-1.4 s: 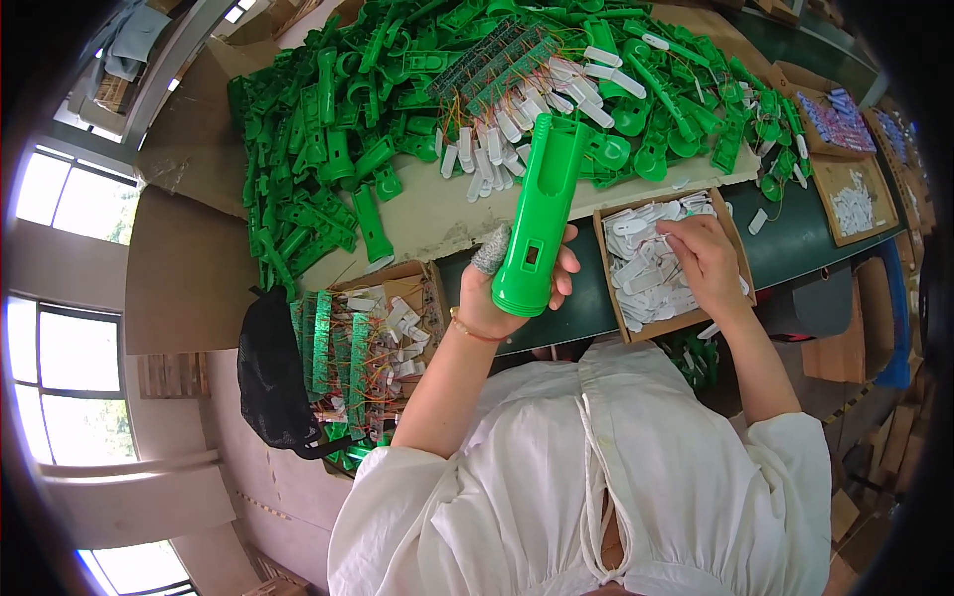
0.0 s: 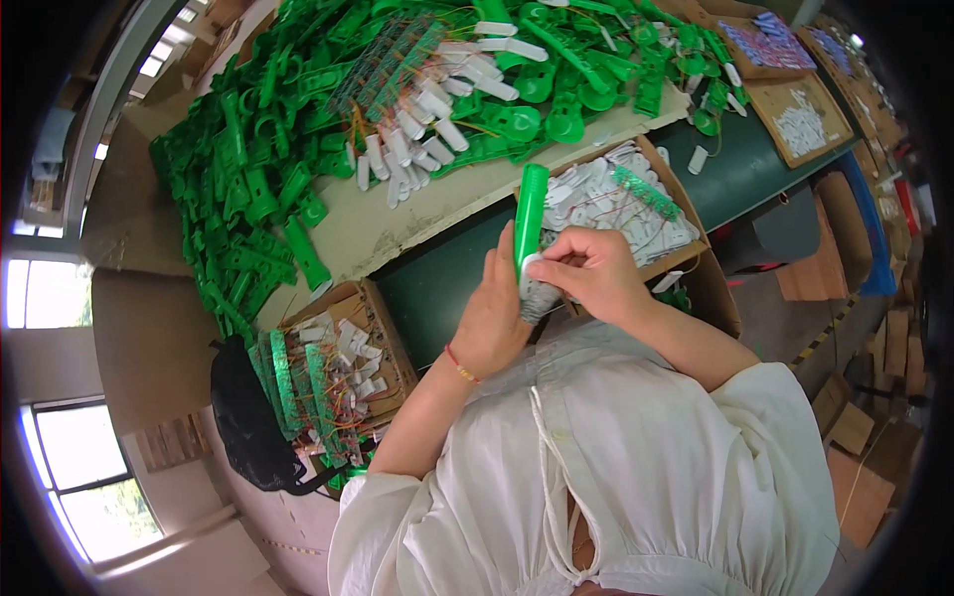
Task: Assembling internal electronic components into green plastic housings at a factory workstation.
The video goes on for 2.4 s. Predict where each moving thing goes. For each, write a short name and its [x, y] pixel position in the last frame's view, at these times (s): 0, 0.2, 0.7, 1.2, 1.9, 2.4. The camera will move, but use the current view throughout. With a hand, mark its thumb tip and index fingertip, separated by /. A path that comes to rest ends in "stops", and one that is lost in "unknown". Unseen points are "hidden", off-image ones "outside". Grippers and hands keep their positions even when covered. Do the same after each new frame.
green plastic flashlight housing: [531, 223] [476, 232] [511, 185] [467, 199] [487, 195] [493, 203]
small white plastic switch piece: [532, 265] [466, 246] [492, 243] [483, 239] [470, 234] [475, 235]
green circuit board with wires: [645, 192] [631, 189] [575, 226] [549, 245] [507, 248] [513, 258]
left hand: [536, 294]/[512, 222] [486, 253]/[495, 232] [551, 235]/[528, 196] [421, 195]/[488, 198] [440, 231]/[475, 183] [485, 237]/[502, 206]
right hand: [534, 266]/[544, 268] [605, 188]/[609, 181] [578, 235]/[585, 216] [565, 257]/[556, 224] [536, 259]/[517, 230] [536, 271]/[523, 241]

